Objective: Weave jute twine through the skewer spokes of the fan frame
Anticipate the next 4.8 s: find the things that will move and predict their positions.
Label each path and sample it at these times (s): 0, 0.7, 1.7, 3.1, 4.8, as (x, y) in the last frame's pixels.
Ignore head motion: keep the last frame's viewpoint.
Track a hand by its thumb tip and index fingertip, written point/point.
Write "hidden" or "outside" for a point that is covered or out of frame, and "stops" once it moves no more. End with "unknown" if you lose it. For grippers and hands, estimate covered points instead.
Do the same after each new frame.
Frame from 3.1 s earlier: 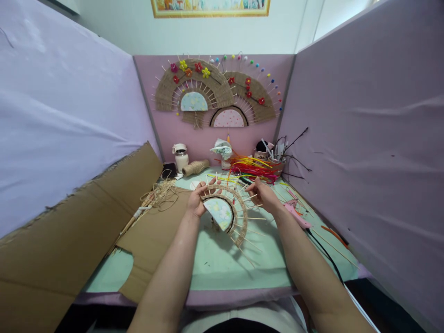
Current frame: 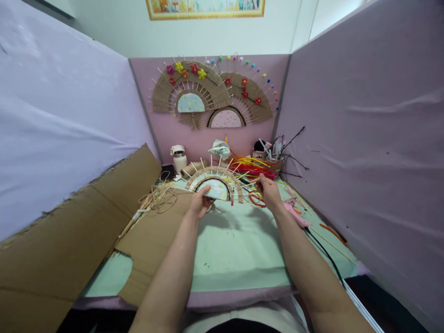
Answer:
jute twine strand: (253, 182) (248, 185) (247, 181) (241, 195) (239, 191)
right hand: (260, 174)/(251, 184) (257, 176)/(247, 186) (253, 179)/(251, 183) (242, 193)/(244, 197) (237, 189)/(237, 192)

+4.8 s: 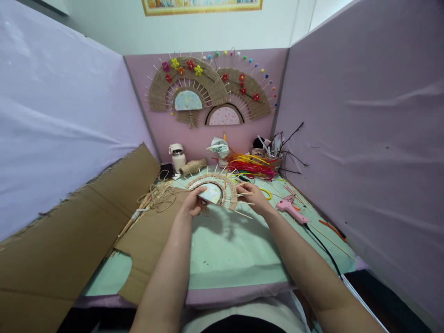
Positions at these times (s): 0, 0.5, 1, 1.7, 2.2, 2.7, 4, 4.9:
semicircular fan frame with skewer spokes: (214, 191) (217, 189) (223, 184) (215, 184) (215, 183) (210, 182) (217, 185) (219, 188)
left hand: (207, 188)/(206, 186) (210, 186)/(210, 187) (204, 182)/(203, 185) (220, 189)/(228, 187) (220, 194)/(227, 193) (216, 193)/(220, 190) (216, 204)/(229, 189) (214, 207)/(226, 198)
right hand: (236, 187)/(235, 190) (236, 188)/(236, 187) (239, 185)/(238, 183) (234, 189)/(236, 193) (236, 188)/(238, 191) (242, 183)/(243, 186) (243, 182)/(243, 185) (249, 179)/(247, 182)

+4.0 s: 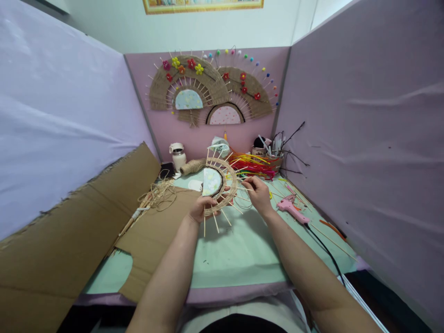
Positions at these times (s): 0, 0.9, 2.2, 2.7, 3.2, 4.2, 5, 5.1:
semicircular fan frame with skewer spokes: (217, 184) (219, 187) (223, 192) (230, 198) (231, 199) (225, 208) stops
jute twine strand: (242, 190) (245, 185) (253, 182) (252, 182) (251, 181) (248, 186) (248, 182) (248, 182)
left hand: (217, 203)/(229, 188) (215, 206)/(227, 198) (215, 204)/(227, 198) (220, 211)/(233, 203) (223, 213)/(234, 208) (214, 218)/(215, 213) (209, 218)/(216, 211) (209, 218)/(217, 211)
right hand: (243, 182)/(243, 185) (249, 179)/(248, 181) (260, 174)/(259, 176) (253, 177)/(253, 179) (252, 178)/(251, 178) (251, 180)/(254, 182) (254, 177)/(253, 178) (252, 178)/(250, 180)

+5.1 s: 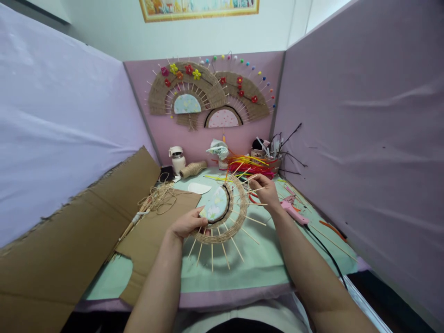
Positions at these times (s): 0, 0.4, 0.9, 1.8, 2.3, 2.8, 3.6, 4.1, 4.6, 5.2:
semicircular fan frame with skewer spokes: (223, 211) (229, 218) (230, 220) (231, 222) (233, 224) (229, 214) (230, 205) (232, 207) (225, 211) (228, 228)
jute twine strand: (246, 184) (247, 183) (256, 182) (260, 180) (246, 185) (245, 184) hidden hidden hidden (237, 195)
left hand: (208, 221)/(216, 214) (213, 229)/(221, 220) (216, 231)/(223, 222) (216, 232)/(225, 221) (218, 235)/(227, 224) (218, 223)/(223, 212) (226, 212)/(225, 212) (229, 197)/(225, 194) (233, 184)/(233, 183) (226, 190)/(226, 194)
right hand: (250, 180)/(249, 182) (246, 183)/(246, 186) (253, 177)/(257, 184) (265, 174)/(264, 175) (246, 181)/(248, 185) (243, 186)/(241, 186) (246, 182)/(240, 183) (243, 184)/(243, 189) (238, 188)/(237, 191) (238, 193)/(238, 197)

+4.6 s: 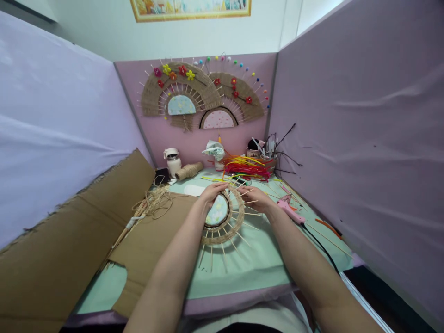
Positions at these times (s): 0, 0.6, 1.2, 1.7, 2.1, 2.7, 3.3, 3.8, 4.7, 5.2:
semicircular fan frame with skewer spokes: (223, 214) (226, 230) (227, 235) (227, 231) (227, 231) (229, 236) (228, 234) (226, 227) stops
jute twine strand: hidden (234, 197) (238, 191) (238, 191) (235, 197) (234, 198) (239, 189) (237, 192) (236, 196) (238, 192)
left hand: (230, 186)/(230, 185) (223, 192)/(223, 196) (230, 197)/(231, 199) (225, 192)/(225, 194) (219, 189)/(224, 191) (228, 196)/(229, 197) (223, 196)/(225, 194) (215, 191)/(217, 188) (219, 194)/(225, 189) (216, 192)/(221, 184)
right hand: (235, 189)/(235, 192) (235, 195)/(235, 199) (240, 186)/(241, 188) (242, 181)/(239, 190) (237, 189)/(235, 197) (236, 191)/(234, 199) (247, 178)/(244, 186) (244, 180)/(239, 195) (236, 192)/(237, 199) (241, 184)/(239, 196)

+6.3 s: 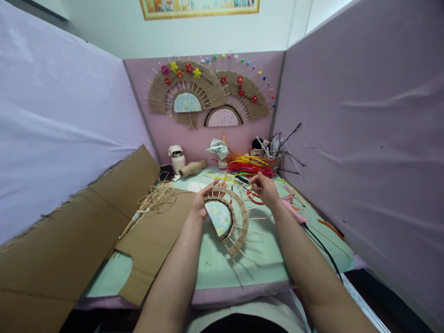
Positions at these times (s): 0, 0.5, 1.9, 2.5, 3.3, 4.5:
semicircular fan frame with skewer spokes: (225, 216) (224, 211) (217, 203) (216, 202) (217, 201) (216, 181)
jute twine strand: (246, 185) (240, 189) (242, 183) (243, 182) (239, 193) (241, 190)
left hand: (213, 186)/(218, 180) (207, 183)/(211, 176) (198, 182)/(201, 175) (196, 182)/(199, 175) (196, 183)/(198, 176) (228, 192)/(233, 187)
right hand: (258, 172)/(251, 182) (250, 177)/(241, 191) (246, 181)/(246, 182) (248, 180)/(247, 182) (238, 189)/(241, 195) (242, 181)/(242, 187)

